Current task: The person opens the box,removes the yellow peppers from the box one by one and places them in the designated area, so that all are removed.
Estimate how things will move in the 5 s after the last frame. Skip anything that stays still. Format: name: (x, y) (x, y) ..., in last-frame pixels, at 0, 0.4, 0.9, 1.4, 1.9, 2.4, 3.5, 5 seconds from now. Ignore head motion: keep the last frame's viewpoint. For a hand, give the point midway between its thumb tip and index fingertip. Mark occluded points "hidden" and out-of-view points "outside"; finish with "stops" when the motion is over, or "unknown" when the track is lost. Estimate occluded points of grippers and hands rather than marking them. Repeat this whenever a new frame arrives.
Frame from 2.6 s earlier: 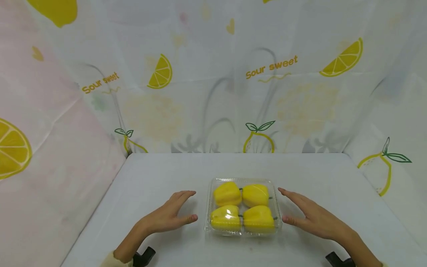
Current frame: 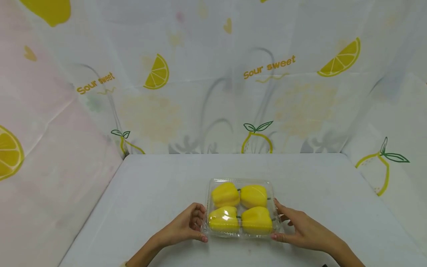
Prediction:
right hand: (270, 217) (270, 217) (271, 217) (271, 217) (271, 215) (272, 219) (277, 235) (282, 188)

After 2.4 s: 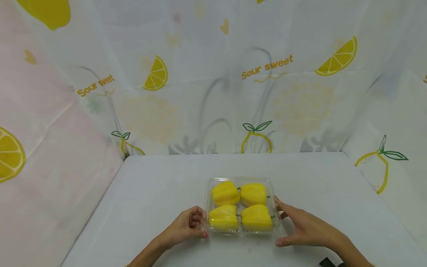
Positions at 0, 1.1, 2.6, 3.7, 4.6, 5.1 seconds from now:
clear plastic clamshell box: (241, 206) (241, 204) (241, 202) (240, 188) stops
right hand: (272, 218) (276, 233) (281, 187) (263, 171) (260, 175) (260, 179)

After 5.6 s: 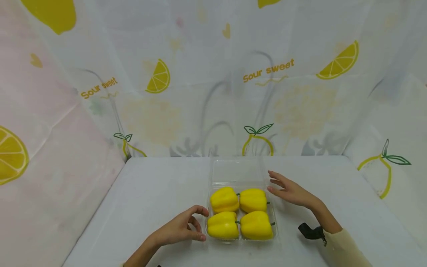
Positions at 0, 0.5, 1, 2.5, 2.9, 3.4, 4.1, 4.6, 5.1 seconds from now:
right hand: (266, 181) (265, 185) (262, 192) (253, 224) (253, 226) (252, 226) (252, 224) (254, 223) (256, 220)

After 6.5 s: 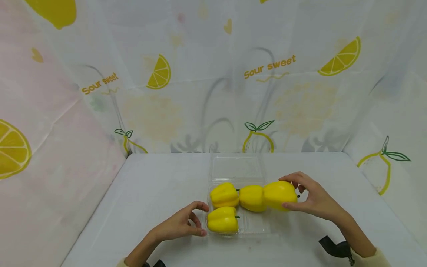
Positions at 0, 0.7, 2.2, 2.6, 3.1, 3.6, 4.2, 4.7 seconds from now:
yellow bell pepper: (280, 196) (290, 188) stops
right hand: (278, 194) (289, 186) (290, 189) (288, 188) (286, 187) (287, 188) (286, 186) (275, 190)

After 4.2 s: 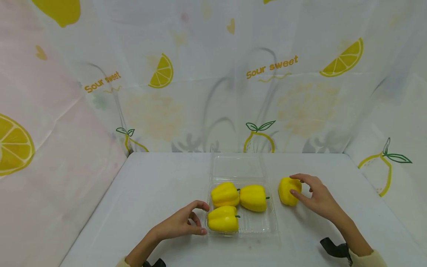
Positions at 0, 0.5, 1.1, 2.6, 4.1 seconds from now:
right hand: (287, 186) (275, 190) (259, 201) (229, 220) (223, 220)

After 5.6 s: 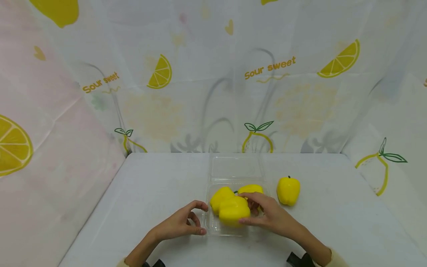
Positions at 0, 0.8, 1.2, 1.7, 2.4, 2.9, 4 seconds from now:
yellow bell pepper: (234, 211) (263, 201) (275, 197) (290, 192) (307, 190) (314, 189) (318, 193)
right hand: (236, 210) (265, 202) (277, 197) (292, 193) (310, 189) (319, 187) (320, 191)

